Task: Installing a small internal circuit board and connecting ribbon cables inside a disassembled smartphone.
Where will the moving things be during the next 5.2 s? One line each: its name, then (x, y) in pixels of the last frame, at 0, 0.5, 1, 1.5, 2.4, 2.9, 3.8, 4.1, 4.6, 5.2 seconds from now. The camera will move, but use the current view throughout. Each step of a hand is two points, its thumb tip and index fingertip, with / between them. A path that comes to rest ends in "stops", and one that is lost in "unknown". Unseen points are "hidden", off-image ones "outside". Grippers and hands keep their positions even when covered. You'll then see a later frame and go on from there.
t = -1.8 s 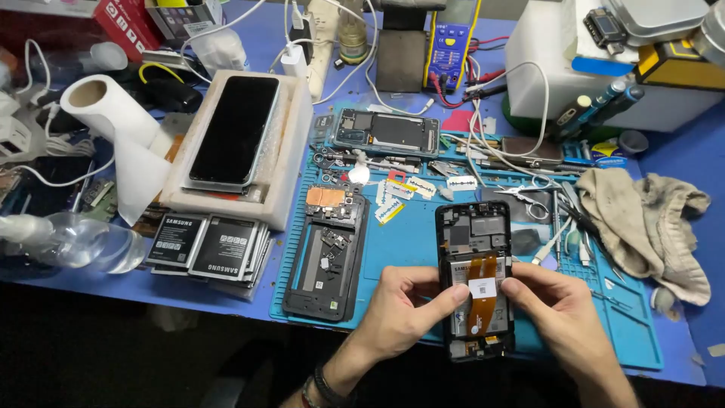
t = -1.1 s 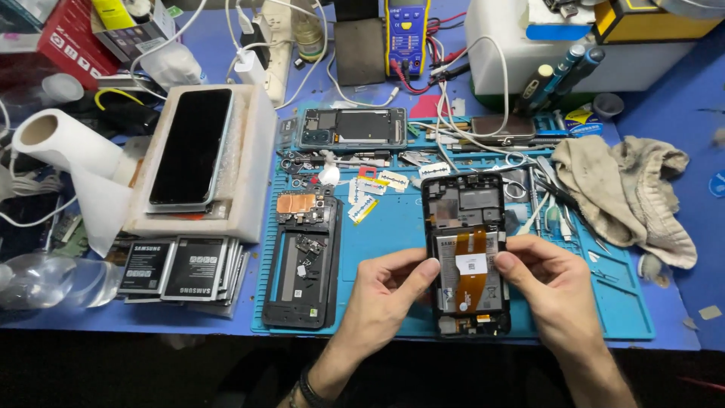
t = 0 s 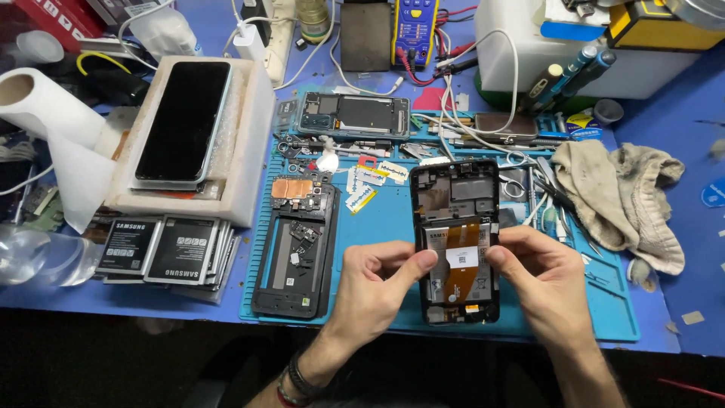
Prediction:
open smartphone chassis with battery and orange ribbon cable: (457, 243) (453, 238) (454, 238) (442, 224) (465, 200) (470, 203) (434, 242) (452, 264) (472, 278) (451, 282)
left hand: (434, 255)/(410, 290) (430, 256)/(402, 192) (431, 260)/(432, 272) (415, 247)/(385, 280) (442, 285)/(442, 295) (411, 273)/(432, 266) (413, 266)/(414, 274) (427, 288)/(423, 299) (394, 255)/(411, 232) (397, 237)/(397, 256)
right hand: (490, 251)/(489, 244) (487, 249)/(493, 247) (489, 256)/(495, 241) (487, 266)/(493, 265) (503, 249)/(507, 248) (517, 251)/(517, 244) (495, 226)/(484, 221) (489, 207)/(485, 200) (503, 214)/(507, 219) (471, 223)/(471, 225)

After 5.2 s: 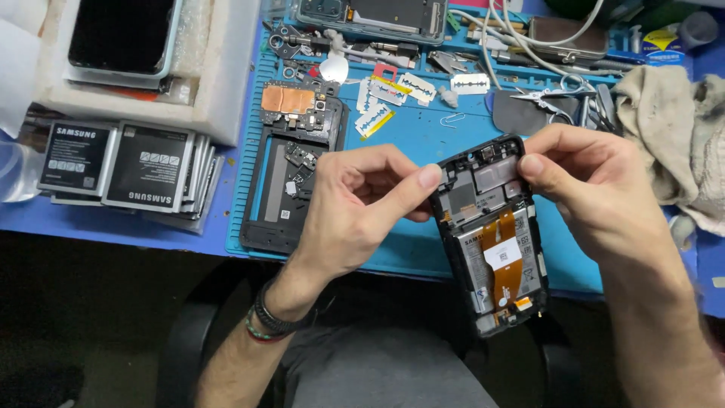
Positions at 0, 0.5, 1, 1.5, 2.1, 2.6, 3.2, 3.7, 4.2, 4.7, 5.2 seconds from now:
open smartphone chassis with battery and orange ribbon cable: (489, 236) (497, 231) (512, 232) (491, 235) (480, 187) (476, 179) (473, 168) (478, 182) (461, 246) (446, 225) (464, 232)
left hand: (437, 177)/(430, 200) (443, 176)/(437, 193) (458, 198)/(447, 193) (458, 157)/(445, 175) (411, 104)/(414, 114) (409, 92)/(400, 112) (389, 100)/(373, 117) (399, 117)/(391, 138) (395, 196)/(362, 221) (387, 152)/(351, 171) (468, 280)/(501, 179)
right hand: (519, 165)/(516, 166) (519, 166)/(514, 165) (527, 165)/(517, 164) (465, 171)/(462, 182) (596, 100)/(545, 84) (580, 192)/(575, 196) (636, 159)/(564, 153) (573, 217)/(593, 161) (546, 276)/(570, 230) (527, 254)/(545, 206) (546, 253)/(559, 169)

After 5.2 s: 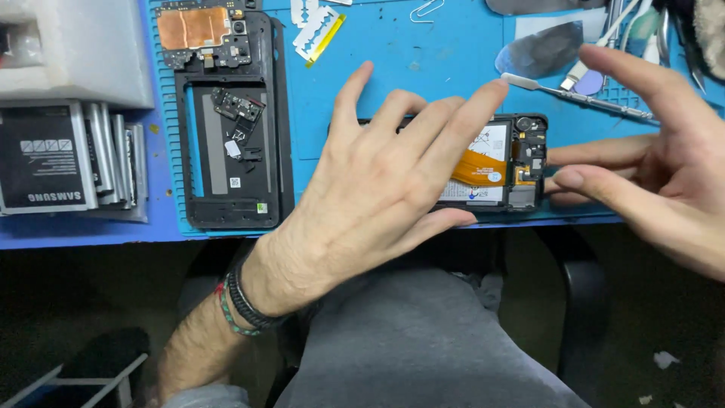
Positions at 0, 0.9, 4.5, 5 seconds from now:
open smartphone chassis with battery and orange ribbon cable: (455, 165) (436, 168) (447, 163) (447, 163)
small black charging-port circuit board: (237, 107) (237, 107) (432, 86) (509, 85)
left hand: (468, 222)/(495, 84) (457, 216)/(470, 96) (211, 151)/(185, 153) (229, 165)/(192, 186)
right hand: (567, 176)/(584, 51) (590, 168)/(578, 139) (414, 107)/(418, 82) unknown

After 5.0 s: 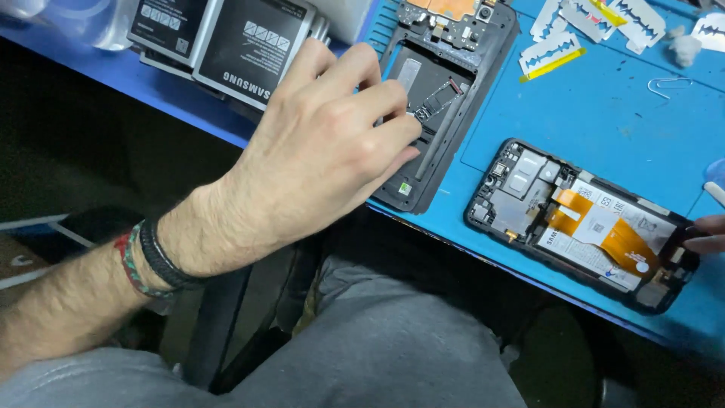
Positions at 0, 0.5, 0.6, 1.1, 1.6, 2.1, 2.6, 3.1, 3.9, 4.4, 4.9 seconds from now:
small black charging-port circuit board: (679, 186) (710, 206) (722, 204) outside outside outside outside outside outside (722, 202) outside
left hand: (412, 134)/(379, 138) (441, 101)/(433, 114) (508, 124)/(503, 135) outside outside outside outside outside outside outside outside

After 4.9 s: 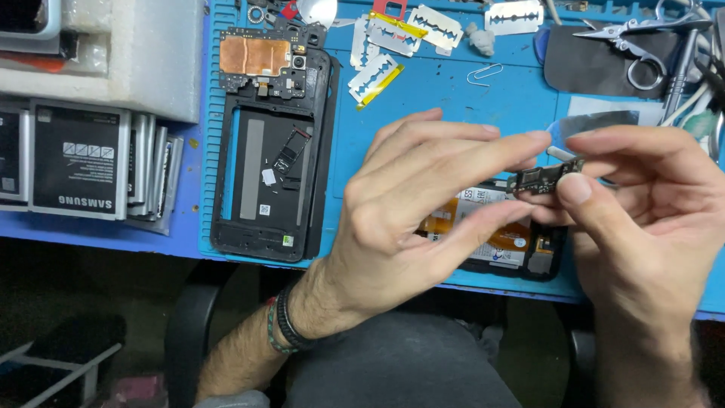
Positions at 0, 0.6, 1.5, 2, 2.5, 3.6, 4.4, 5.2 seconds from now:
small black charging-port circuit board: (546, 178) (550, 185) (531, 192) (553, 185) (534, 190) (570, 232) (586, 245) (560, 222)
left hand: (522, 201)/(532, 153) (539, 236)/(513, 112) (491, 179)/(516, 177) (510, 201)/(503, 198) (508, 200)/(495, 216) (542, 236)/(537, 243) (515, 282)/(517, 191) (487, 287)/(498, 178)
right hand: (561, 173)/(581, 147) (574, 181)/(600, 161) (566, 186)/(582, 165) (581, 186)/(606, 171) (554, 188)/(578, 172) (530, 252)/(623, 197) (580, 288)/(626, 214) (561, 275)/(605, 224)

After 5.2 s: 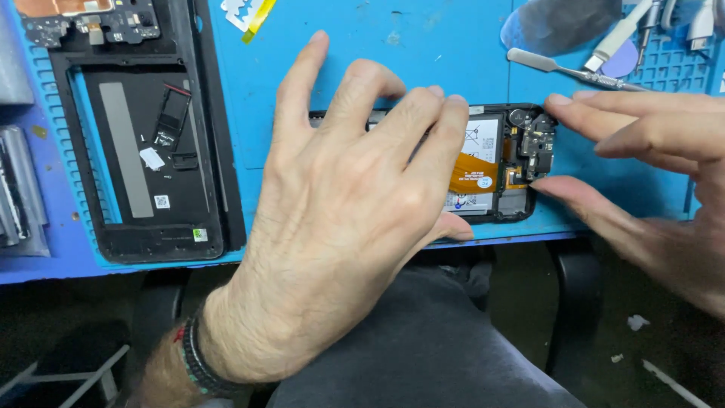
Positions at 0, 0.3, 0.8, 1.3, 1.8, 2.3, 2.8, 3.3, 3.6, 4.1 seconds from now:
left hand: (458, 242)/(447, 100) (452, 249)/(449, 95) (463, 241)/(448, 99) (463, 253)/(449, 102) (470, 249)/(451, 102) (462, 247)/(499, 87) (470, 180)/(535, 159) (467, 183)/(533, 160) (475, 188)/(531, 160) (469, 194)/(530, 159)
right hand: (545, 210)/(594, 138) (544, 207)/(563, 102) (536, 187)/(553, 109) (534, 196)/(586, 86) (536, 196)/(574, 101) (561, 218)/(571, 159) (546, 212)/(543, 169) (543, 211)/(545, 163) (539, 212)/(545, 169) (546, 207)/(535, 168)

